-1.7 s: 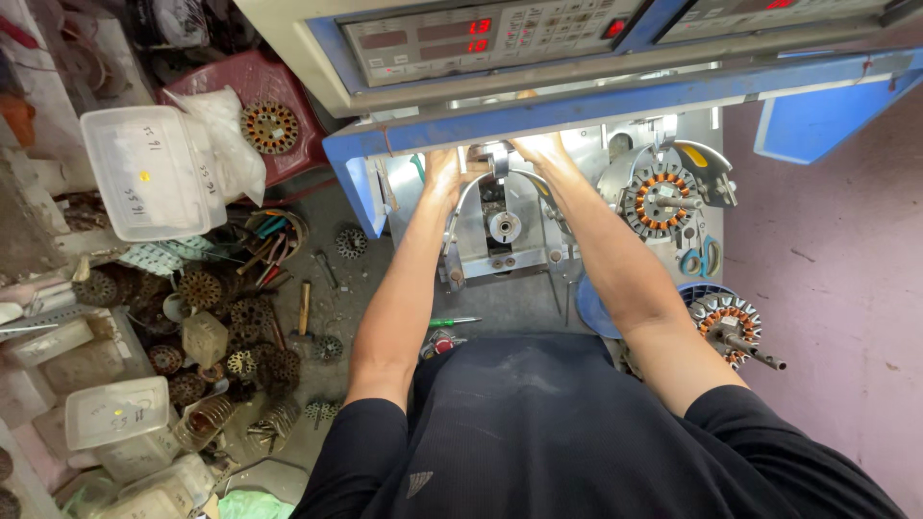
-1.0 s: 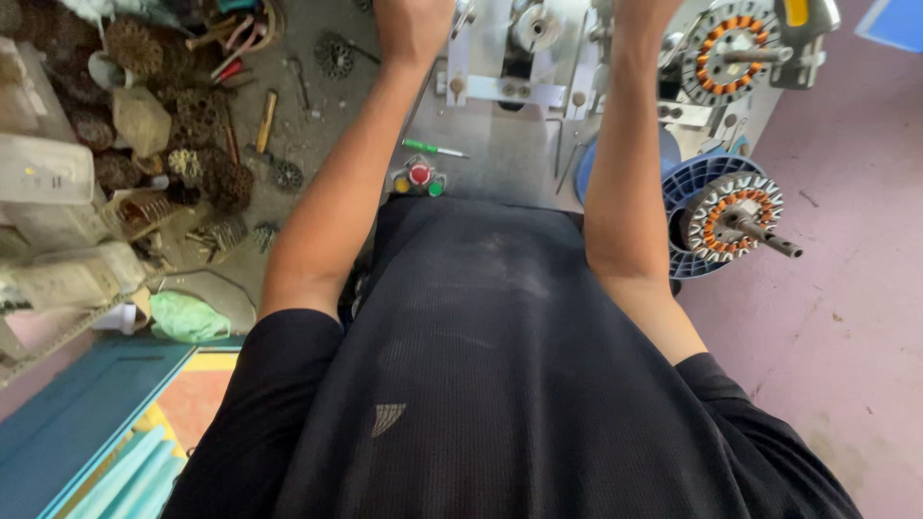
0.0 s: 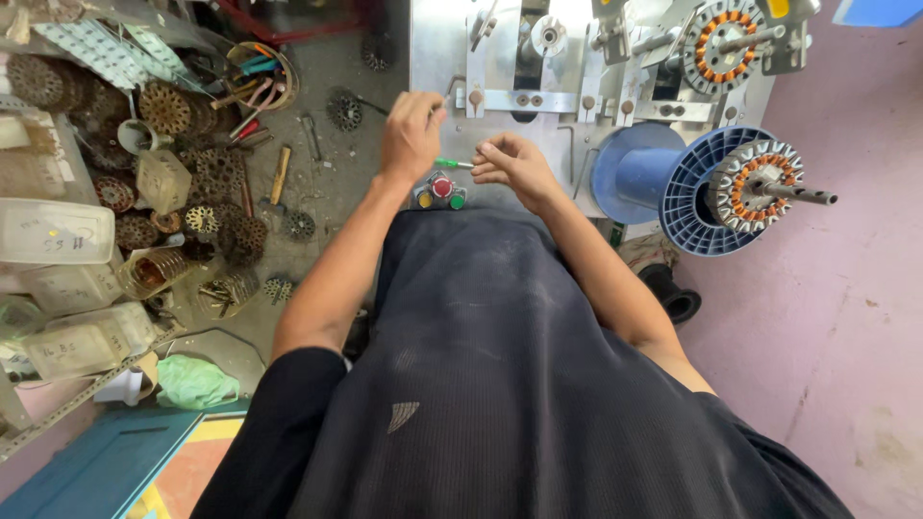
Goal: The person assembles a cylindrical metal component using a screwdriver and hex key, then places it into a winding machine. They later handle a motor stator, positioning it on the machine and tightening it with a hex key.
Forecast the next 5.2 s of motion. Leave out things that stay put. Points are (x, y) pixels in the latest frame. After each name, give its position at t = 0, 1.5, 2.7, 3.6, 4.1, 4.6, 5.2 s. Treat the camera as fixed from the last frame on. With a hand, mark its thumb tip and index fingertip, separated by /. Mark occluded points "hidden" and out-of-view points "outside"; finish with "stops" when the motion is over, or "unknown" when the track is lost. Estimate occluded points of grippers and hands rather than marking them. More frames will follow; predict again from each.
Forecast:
left hand: (444, 118)/(440, 110) outside unknown
right hand: (486, 147)/(479, 152) outside outside outside outside outside outside

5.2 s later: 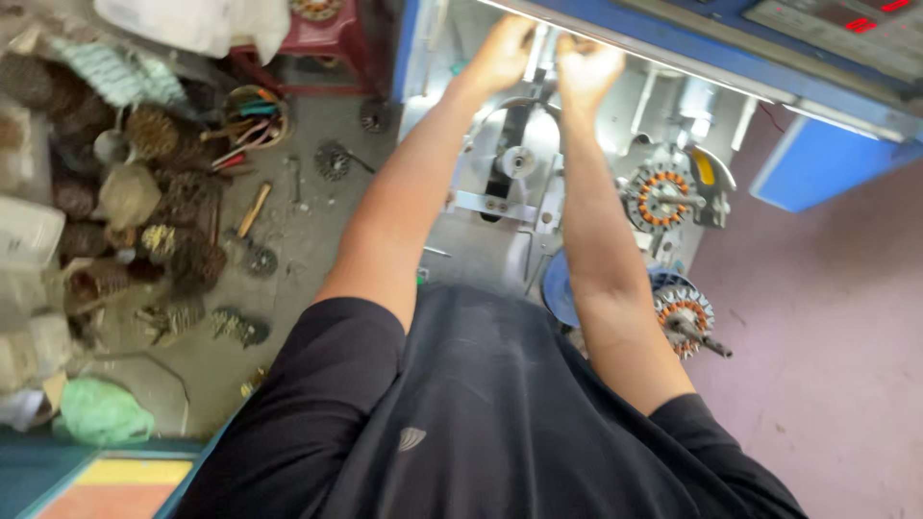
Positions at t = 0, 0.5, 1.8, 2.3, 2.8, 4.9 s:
right hand: (561, 27)/(577, 25) (571, 16)/(586, 29) (584, 11)/(592, 29) (572, 97)/(581, 99) (495, 228)/(500, 225) unknown

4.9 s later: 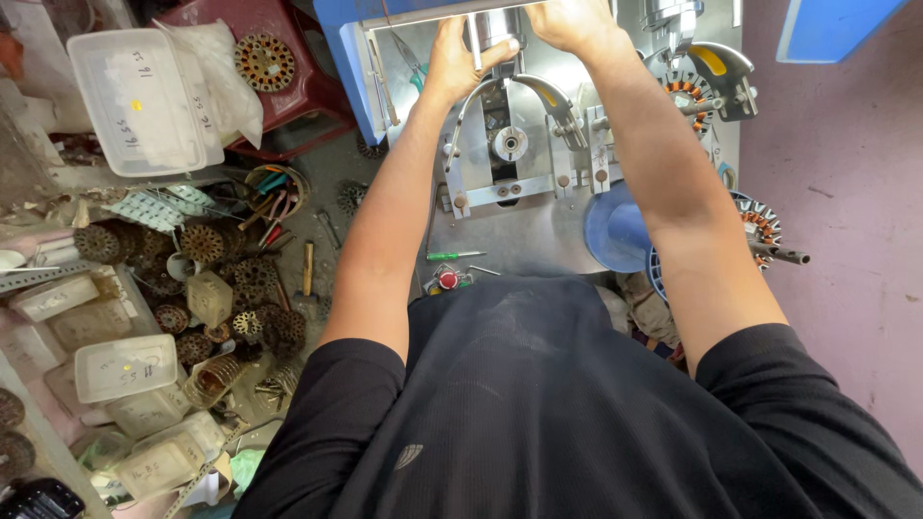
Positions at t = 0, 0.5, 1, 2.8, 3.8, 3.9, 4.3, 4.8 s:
steel water bottle: hidden hidden hidden outside (625, 307) (651, 324) (580, 356) (575, 376)
steel bottle cap: hidden hidden hidden outside (656, 278) (675, 299) (616, 423) (604, 452)
left hand: (515, 49)/(485, 7) (495, 56)/(470, 9) (456, 293)/(450, 290) outside (698, 490)/(702, 422) (676, 481)/(678, 410) (693, 494)/(681, 397) (656, 510)/(693, 426)

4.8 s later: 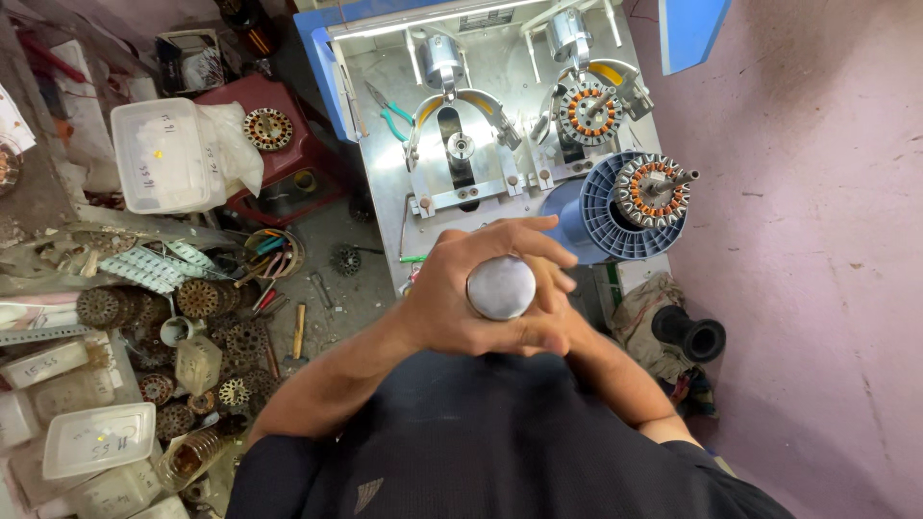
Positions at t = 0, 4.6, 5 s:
steel water bottle: (502, 293) hidden (530, 282)
steel bottle cap: (500, 287) hidden (389, 251)
left hand: (560, 346)/(563, 235) outside (428, 294)/(379, 203)

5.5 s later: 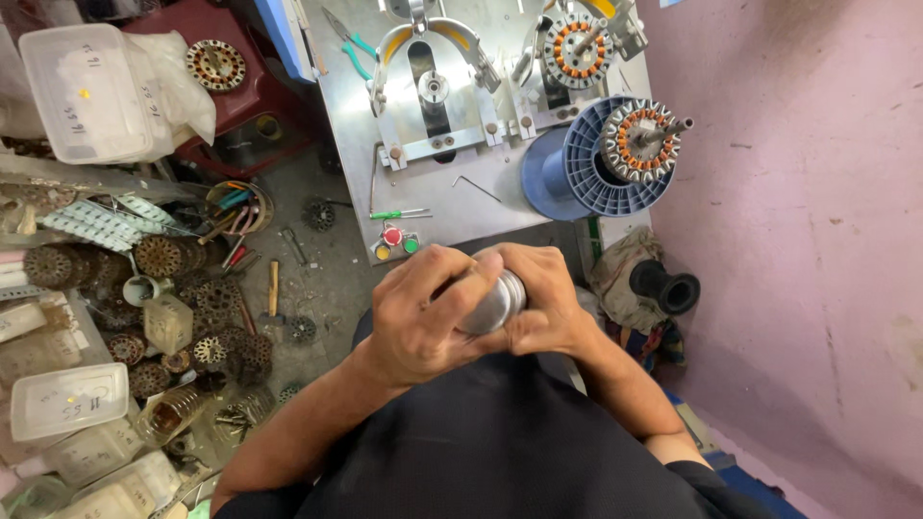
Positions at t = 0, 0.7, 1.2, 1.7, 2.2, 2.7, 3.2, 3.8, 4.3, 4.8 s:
steel water bottle: (505, 293) (555, 339) (463, 330) (378, 322) (62, 226) outside hidden hidden hidden hidden
steel bottle cap: (485, 304) (565, 354) (517, 268) (380, 316) (63, 263) outside hidden hidden hidden hidden
copper-wound stator with white insulation and shaft: (640, 140) (640, 140) (640, 140) (640, 140) (640, 140) (640, 140) (640, 140) (640, 140) (607, 151) (439, 100)
left hand: (536, 334)/(501, 268) (547, 409)/(580, 310) (575, 306)/(559, 213) (332, 356)/(279, 241) (109, 253)/(78, 218) outside (22, 334)/outside (368, 174)/(367, 151) (504, 180)/(508, 147) (450, 133)/(390, 84)
right hand: (481, 333)/(482, 274) (520, 338)/(513, 286) (463, 318)/(456, 278) (357, 346)/(346, 301) (219, 278)/(217, 244) outside outside (548, 158)/(560, 151) (620, 109)/(634, 108) (430, 74)/(440, 76)

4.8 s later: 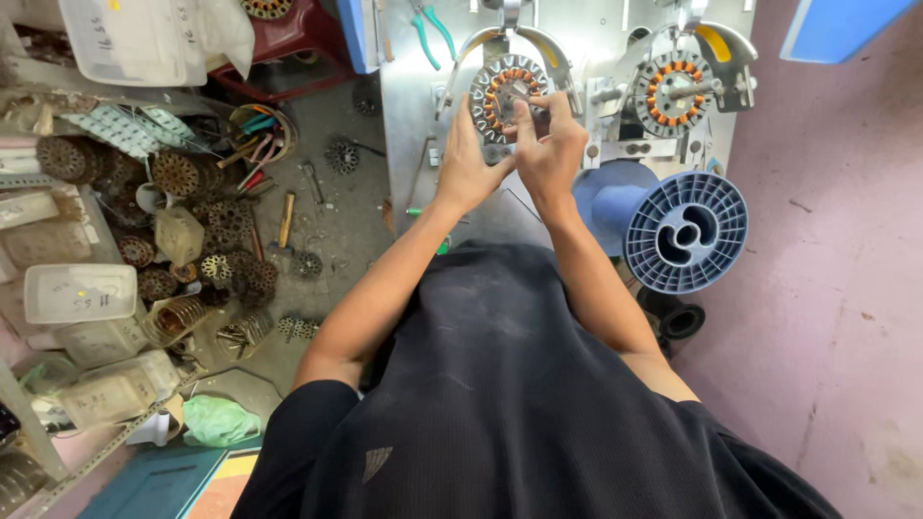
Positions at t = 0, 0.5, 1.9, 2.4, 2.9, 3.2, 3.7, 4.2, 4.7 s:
small L-shaped hex key: (522, 203) (522, 203) (522, 203) (522, 203) (522, 203) (522, 203) (531, 187) (541, 168) (544, 141)
left hand: (521, 155)/(462, 89) (522, 133)/(471, 64) (522, 137)/(471, 67) (517, 143)/(469, 69) (523, 151)/(472, 67) (531, 154)/(483, 70) (523, 156)/(462, 91) (517, 166)/(523, 166) (526, 132)/(526, 125)
right hand: (517, 100)/(528, 103) (506, 102)/(518, 107) (518, 125)/(512, 112) (508, 122)/(500, 103) (517, 91)/(526, 95) (525, 97)/(517, 98) (516, 197)/(513, 183) (566, 178)/(572, 173) (557, 162)/(558, 152)

